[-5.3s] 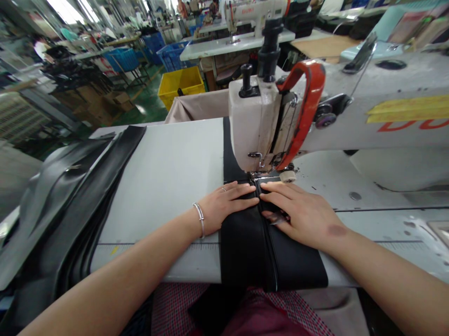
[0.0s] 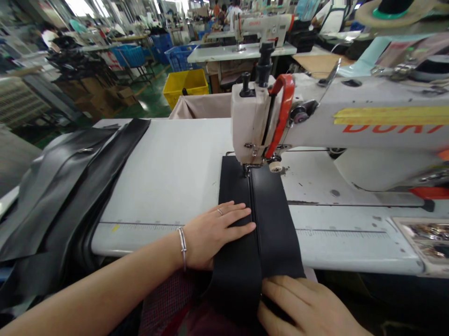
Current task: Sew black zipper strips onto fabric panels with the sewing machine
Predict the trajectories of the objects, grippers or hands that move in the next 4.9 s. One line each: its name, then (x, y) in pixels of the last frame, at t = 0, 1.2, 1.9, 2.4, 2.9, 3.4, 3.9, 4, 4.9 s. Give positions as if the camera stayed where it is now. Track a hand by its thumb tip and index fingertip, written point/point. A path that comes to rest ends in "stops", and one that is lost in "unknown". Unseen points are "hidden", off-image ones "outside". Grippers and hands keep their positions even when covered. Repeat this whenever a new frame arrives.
black zippered fabric panel: (257, 243) (254, 217) (250, 215) (254, 219) (256, 223) (256, 225) (254, 219) (254, 215) (247, 181)
metal thread snips: hidden (269, 275) (269, 251) (258, 185) (260, 187) (257, 176) (267, 207) stops
left hand: (226, 263)/(255, 227) (228, 225)/(253, 198) (232, 217)/(250, 190) (232, 194)/(239, 184) (229, 224)/(257, 211) (230, 223)/(258, 211) (228, 226)/(254, 202) (230, 226)/(254, 202) (225, 225)/(254, 200)

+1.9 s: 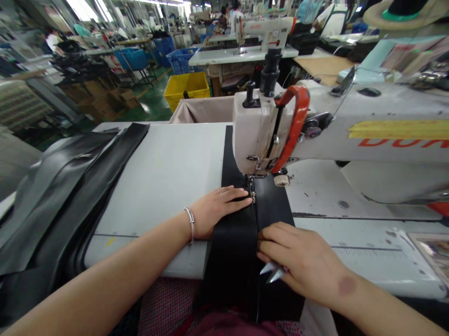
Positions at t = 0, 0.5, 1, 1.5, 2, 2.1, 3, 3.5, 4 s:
black zippered fabric panel: (253, 229) (257, 232) (258, 237) (259, 238) (257, 233) (257, 228) (249, 191) (237, 181) (231, 169)
metal thread snips: (274, 272) (261, 195) (263, 197) (260, 184) (271, 219) (271, 217) (271, 215) (268, 215) (271, 211)
left hand: (233, 230)/(253, 201) (233, 205)/(241, 193) (231, 238)/(261, 224) (232, 237)/(261, 224) (229, 239)/(257, 214) (231, 239)/(257, 213) (226, 238)/(257, 212) (246, 238)/(256, 211) (246, 219)/(254, 202)
right hand: (265, 251)/(259, 248) (263, 198)/(259, 191) (261, 198)/(267, 199) (258, 186)/(264, 187) (263, 208)/(254, 201) (264, 210)/(255, 203) (261, 207)/(254, 201) stops

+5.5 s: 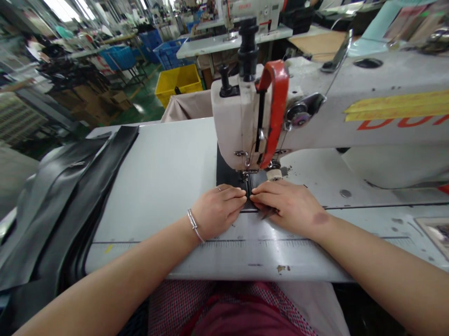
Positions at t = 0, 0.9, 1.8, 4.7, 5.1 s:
black zippered fabric panel: (226, 171) (222, 162) (220, 157) stops
metal thread snips: (267, 214) (260, 199) (269, 197) hidden (262, 226)
left hand: (243, 206)/(251, 201) (242, 191)/(245, 187) (163, 186)/(165, 176) (194, 199)/(205, 181) (193, 199)/(207, 184)
right hand: (262, 205)/(251, 201) (262, 197)/(251, 182) (264, 194)/(252, 181) unknown

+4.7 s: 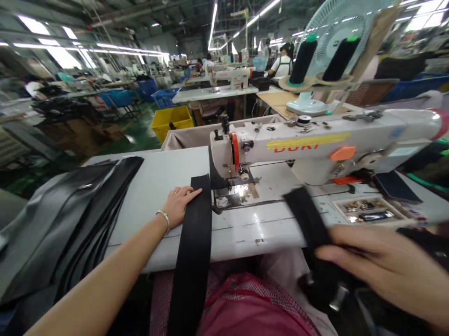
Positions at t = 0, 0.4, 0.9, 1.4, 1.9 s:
black fabric strip: (194, 252) (201, 249) (233, 240) (225, 235) (221, 236)
black zipper strip: hidden (271, 265) (269, 247) (264, 244) (263, 244)
metal thread snips: hidden (245, 217) (246, 205) stops
left hand: (195, 205)/(203, 190) (194, 205)/(204, 192) (226, 217)/(240, 204) (226, 214)/(238, 202) (224, 208)/(236, 200)

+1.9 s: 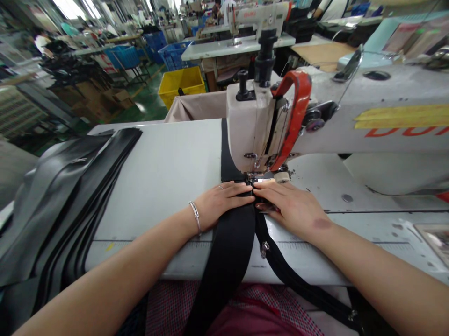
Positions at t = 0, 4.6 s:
black fabric strip: (230, 250) (238, 278)
black zipper strip: (291, 277) (263, 267)
left hand: (236, 209)/(255, 200) (226, 292)/(260, 249)
right hand: (263, 206)/(255, 193) outside

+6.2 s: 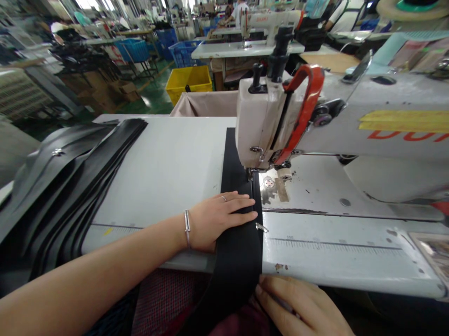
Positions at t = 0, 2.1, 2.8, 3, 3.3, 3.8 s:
black fabric strip: (237, 238) (239, 235) (237, 223) (237, 206) (235, 183) (233, 172)
black zipper strip: (259, 238) (260, 236) (259, 225) (259, 213) (258, 198) (257, 189)
metal thread snips: hidden hidden (274, 301) (276, 301) (273, 295) (271, 256)
left hand: (230, 247)/(259, 216) (228, 266)/(224, 264) (225, 233)/(257, 209) (225, 233)/(258, 209) (224, 232)/(257, 208) (247, 232)/(257, 213)
right hand: (275, 308)/(258, 293) (269, 216)/(263, 203) (274, 280)/(256, 260) (275, 277)/(258, 262) (267, 270)/(255, 258) (271, 239)/(254, 232)

